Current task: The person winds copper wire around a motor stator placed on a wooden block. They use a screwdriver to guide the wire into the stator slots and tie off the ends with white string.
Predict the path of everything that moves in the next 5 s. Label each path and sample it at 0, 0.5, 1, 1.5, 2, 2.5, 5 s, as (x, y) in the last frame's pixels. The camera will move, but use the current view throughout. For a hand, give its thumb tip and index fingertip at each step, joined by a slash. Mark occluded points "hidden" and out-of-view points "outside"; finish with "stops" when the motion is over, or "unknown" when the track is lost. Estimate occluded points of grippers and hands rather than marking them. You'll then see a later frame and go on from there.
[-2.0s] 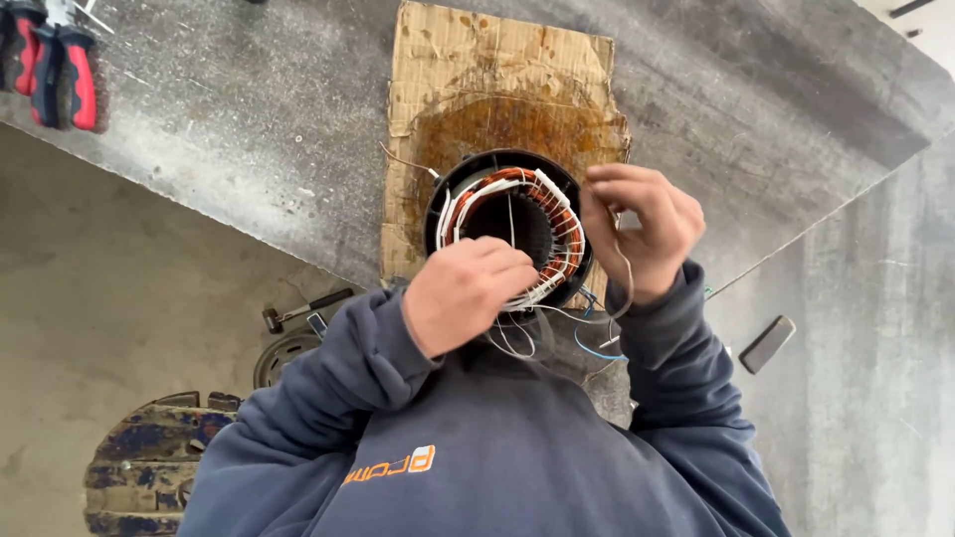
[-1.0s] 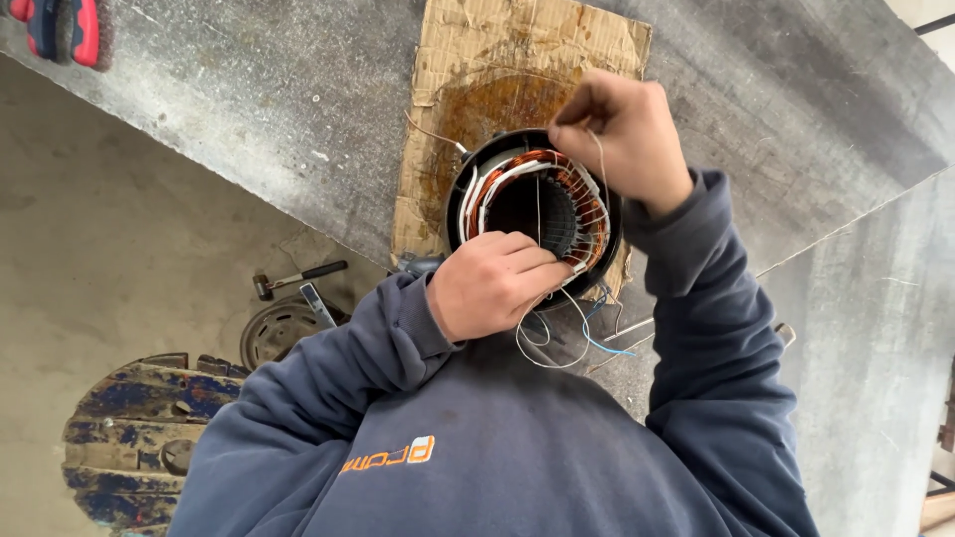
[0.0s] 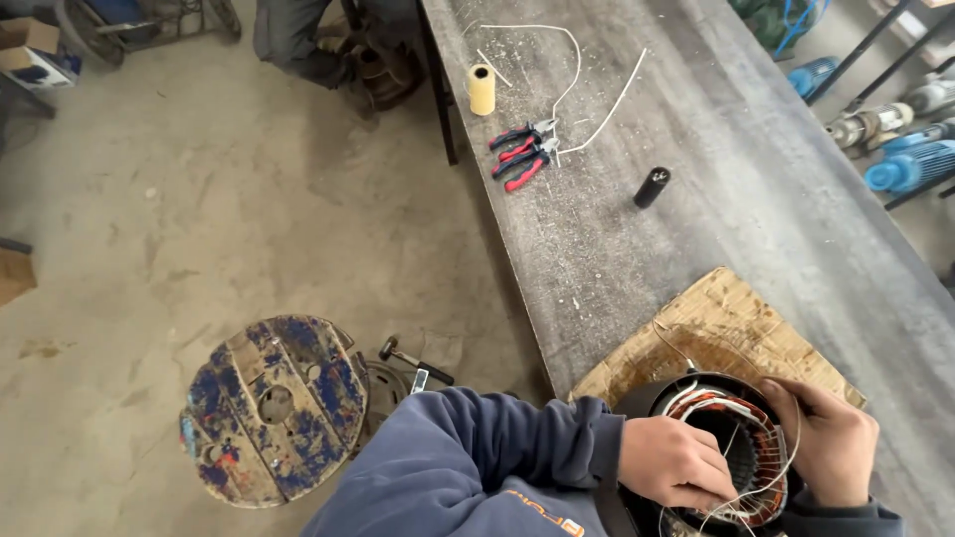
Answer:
white lacing string with wire needle: (768, 483) (765, 471) (763, 475) (812, 410) (780, 391) (742, 494) outside
left hand: (713, 511)/(730, 502) (715, 505)/(732, 495) (714, 506)/(732, 497) (788, 448)/(804, 439) (800, 385)/(811, 383) (781, 334)/(800, 329) (778, 422)/(769, 413)
right hand: (774, 379)/(784, 379) (765, 354)/(771, 364) (744, 372)/(756, 375) (749, 447)/(774, 434) (727, 449)/(737, 442) outside unknown

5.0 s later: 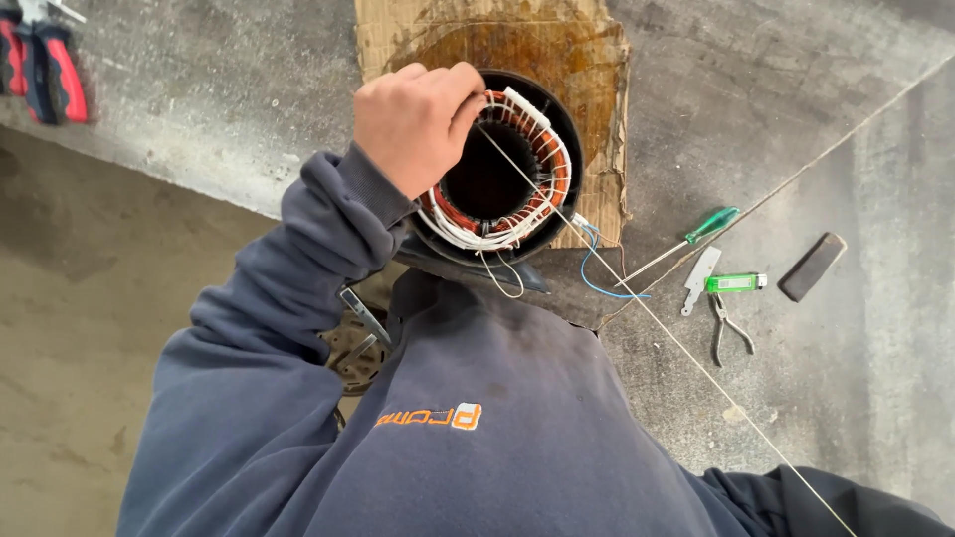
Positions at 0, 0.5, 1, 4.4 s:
white lacing string with wire needle: (657, 321) (630, 313) (604, 281) (530, 217)
left hand: (485, 96)/(474, 96) (474, 80)/(454, 82) (593, 281)/(589, 265) (617, 343)/(626, 326)

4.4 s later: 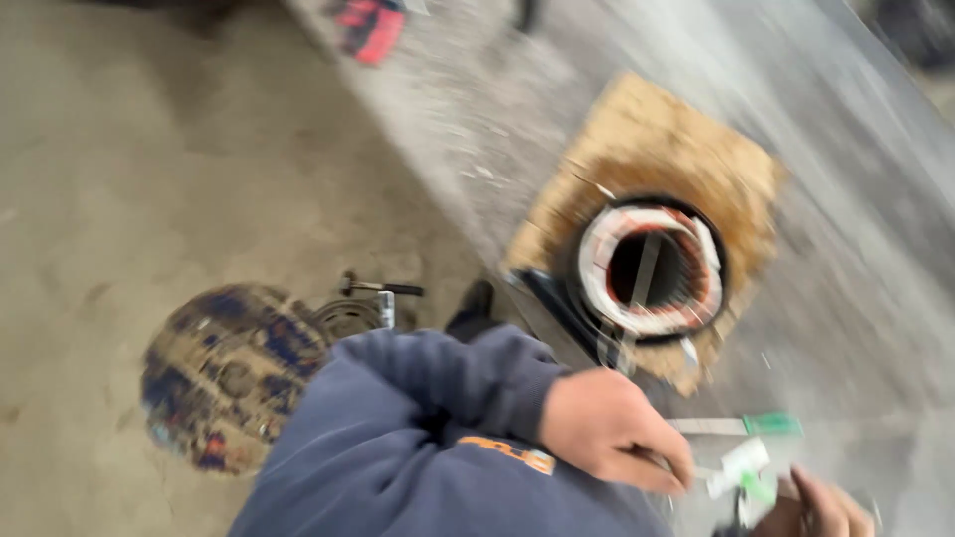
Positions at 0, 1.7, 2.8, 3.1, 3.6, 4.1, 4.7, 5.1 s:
white lacing string with wire needle: (634, 351) (795, 412) (724, 291) (741, 307) (754, 396) (725, 416) (715, 412) (717, 415)
left hand: (668, 496)/(681, 487) (632, 338)/(657, 332) (626, 336)/(652, 324) (630, 324)/(654, 316) (639, 347)/(671, 345) (638, 354)/(665, 353) (641, 360)/(667, 358) (639, 361)/(665, 360)

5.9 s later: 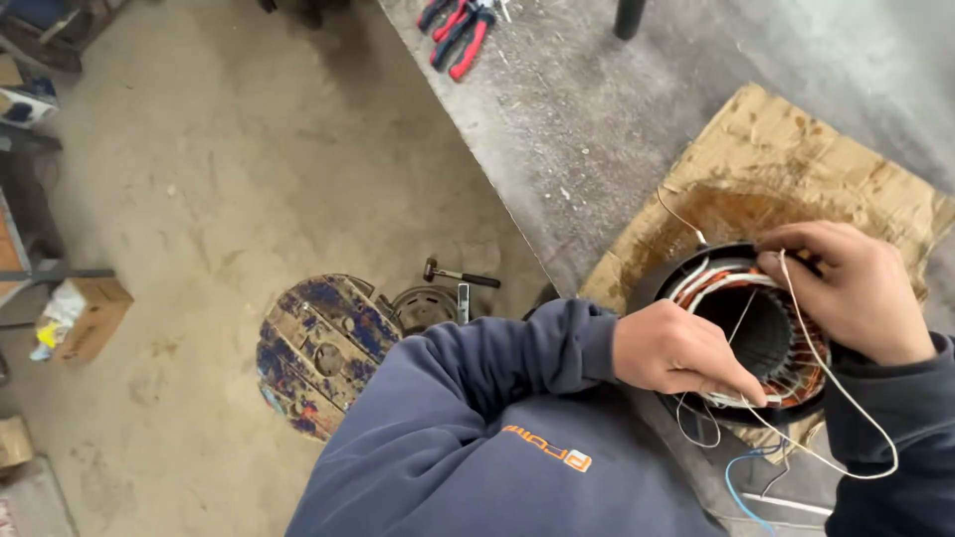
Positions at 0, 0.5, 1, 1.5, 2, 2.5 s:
white lacing string with wire needle: (851, 470) (880, 416) (833, 373) (819, 352) (829, 355) (798, 327)
left hand: (719, 390)/(752, 394) (714, 370)/(750, 379) (745, 382)/(775, 389) (754, 373)/(778, 378) (756, 373)/(775, 375) (743, 358)/(764, 361)
right hand: (764, 257)/(766, 238) (759, 233)/(765, 219) (798, 245)/(809, 257) (797, 240)/(804, 248) (810, 223)/(823, 222) (820, 214)/(821, 204)

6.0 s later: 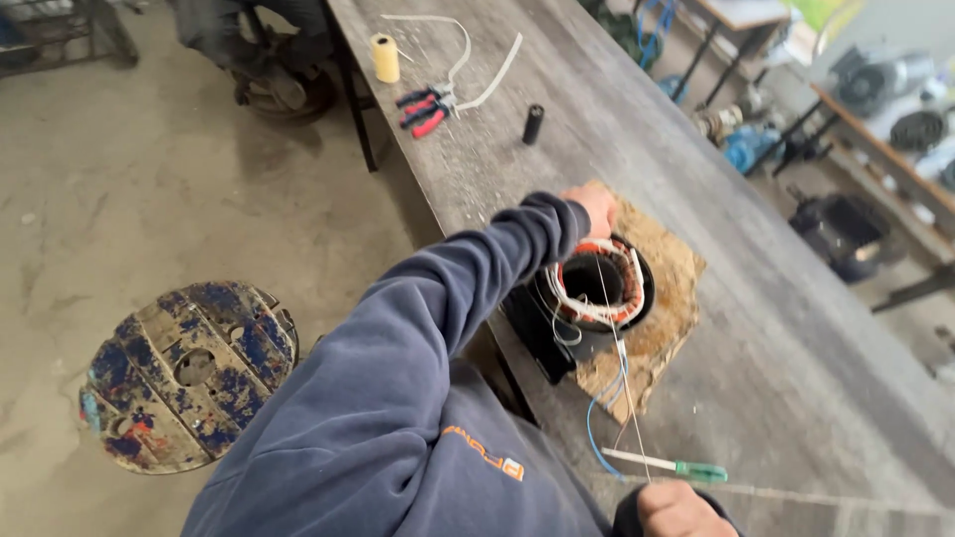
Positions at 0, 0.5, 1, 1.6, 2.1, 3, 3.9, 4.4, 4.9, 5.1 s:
white lacing string with wire needle: hidden hidden hidden (576, 306) (591, 301) (584, 303) (562, 384) (536, 454) (555, 335) (560, 338)
left hand: (603, 232)/(610, 229) (609, 243)/(617, 233) (593, 248)/(585, 239) (583, 258)/(584, 254) (577, 268)/(580, 262) (573, 271)/(582, 264) (558, 420)/(586, 413) (543, 386)/(539, 373) (559, 384)/(561, 376) (560, 381)/(563, 376)

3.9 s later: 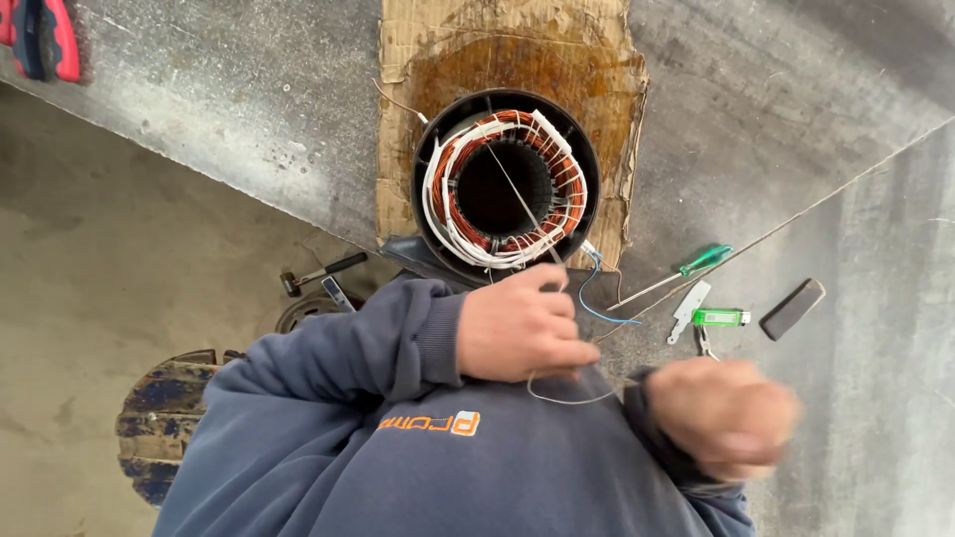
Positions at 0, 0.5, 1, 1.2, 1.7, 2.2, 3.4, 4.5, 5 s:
white lacing string with wire needle: (552, 336) (551, 353) (504, 255) (507, 237) (513, 210) (520, 215) (528, 209) (505, 322) (561, 269)
left hand: (570, 373)/(597, 347) (537, 371)/(521, 352) (559, 382)/(555, 364) (559, 381)/(559, 366) (590, 396)/(596, 395) (572, 391)/(603, 403) (576, 387)/(606, 390) (540, 407)/(594, 404) (477, 235)/(505, 224)
right hand: (746, 461)/(738, 451) outside/(940, 398) (592, 298)/(585, 288) (618, 283)/(624, 282) (593, 306)/(588, 288) (590, 297)/(592, 286) (653, 285)/(656, 256) (596, 317)/(620, 322) (701, 315)/(722, 314)

